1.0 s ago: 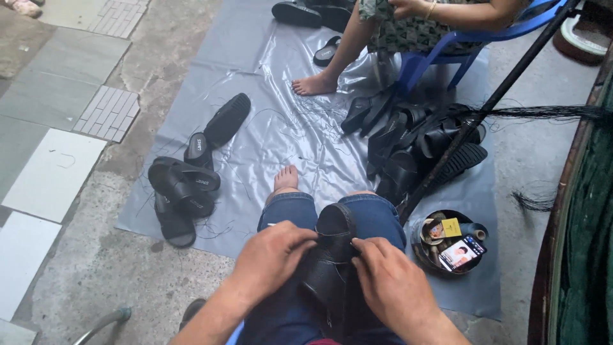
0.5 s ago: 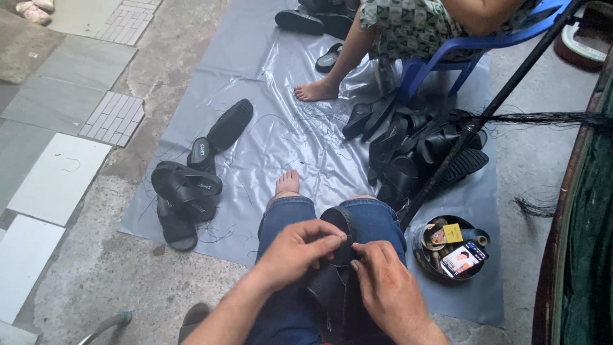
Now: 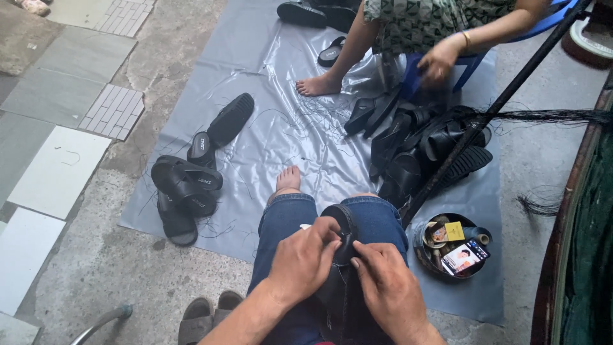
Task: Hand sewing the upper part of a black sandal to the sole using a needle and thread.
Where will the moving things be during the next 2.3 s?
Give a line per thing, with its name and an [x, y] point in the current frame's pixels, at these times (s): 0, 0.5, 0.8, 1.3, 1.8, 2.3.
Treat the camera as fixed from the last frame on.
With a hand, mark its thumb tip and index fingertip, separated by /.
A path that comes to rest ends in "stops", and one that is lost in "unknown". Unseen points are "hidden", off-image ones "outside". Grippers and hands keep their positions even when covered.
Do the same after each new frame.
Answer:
sewing awl needle: [345, 265] [367, 272] [381, 277] [406, 285] [409, 244] [373, 261]
left hand: [335, 242]/[334, 232] [323, 246]/[356, 224] [356, 260]/[362, 228] [362, 251]/[366, 243] [354, 244]/[360, 239] [350, 271]/[351, 266]
right hand: [356, 264]/[356, 243] [402, 282]/[382, 239] [406, 275]/[383, 237] [387, 297]/[384, 234] [384, 239]/[380, 232] [361, 266]/[366, 262]

